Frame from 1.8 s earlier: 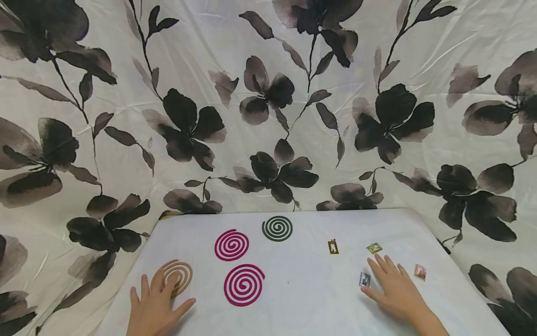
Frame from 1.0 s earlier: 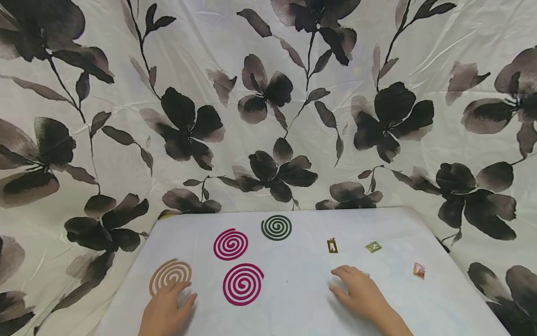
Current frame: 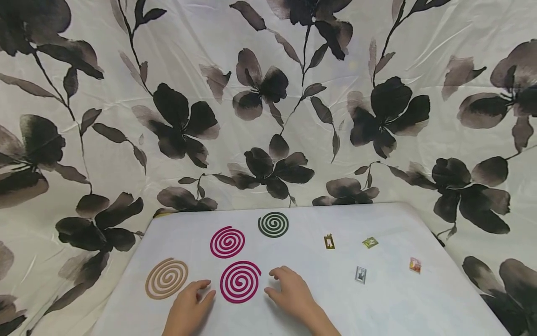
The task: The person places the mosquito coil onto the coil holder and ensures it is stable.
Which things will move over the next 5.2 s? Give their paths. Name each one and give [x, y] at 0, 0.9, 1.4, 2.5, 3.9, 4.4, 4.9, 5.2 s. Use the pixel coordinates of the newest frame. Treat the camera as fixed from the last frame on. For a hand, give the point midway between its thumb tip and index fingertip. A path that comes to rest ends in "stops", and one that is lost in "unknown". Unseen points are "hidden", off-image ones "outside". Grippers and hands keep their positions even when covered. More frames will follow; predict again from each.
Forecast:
magenta spiral mosquito coil: [240, 282] [240, 282] [241, 281] [240, 282] [246, 272] [248, 273] [252, 273] [253, 273]
left hand: [207, 284] [216, 276] [219, 274] [219, 272] [224, 265] [227, 266] [229, 266] [231, 266]
right hand: [260, 280] [246, 283] [245, 282] [244, 283] [252, 265] [255, 266] [258, 267] [260, 266]

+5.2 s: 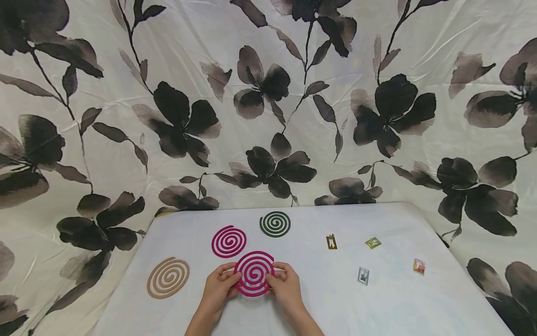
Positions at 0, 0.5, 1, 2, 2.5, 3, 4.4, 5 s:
magenta spiral mosquito coil: [254, 273] [260, 274] [267, 275] [278, 276] [282, 277] [287, 275] [306, 273] [316, 273]
left hand: [232, 266] [238, 267] [244, 267] [256, 267] [259, 267] [264, 265] [283, 262] [292, 262]
right hand: [261, 267] [267, 267] [273, 269] [285, 270] [289, 271] [294, 269] [313, 268] [322, 267]

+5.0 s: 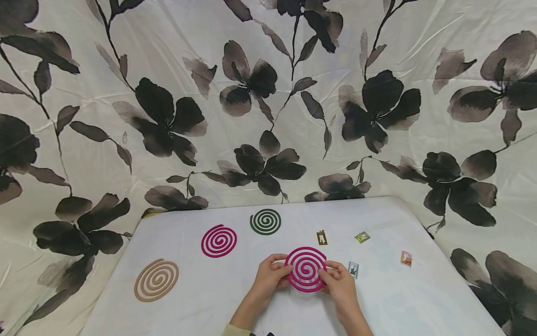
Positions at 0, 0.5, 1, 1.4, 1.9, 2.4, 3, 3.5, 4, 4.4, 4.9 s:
magenta spiral mosquito coil: [306, 270] [313, 270] [320, 270] [325, 271] [332, 271] [337, 272] [343, 271] [348, 269] [350, 266] [352, 265] [354, 264]
left hand: [283, 259] [290, 259] [296, 259] [301, 260] [307, 259] [312, 260] [319, 258] [324, 256] [327, 254] [330, 253] [334, 254]
right hand: [312, 263] [320, 263] [327, 264] [331, 265] [337, 266] [344, 267] [350, 267] [355, 266] [356, 263] stops

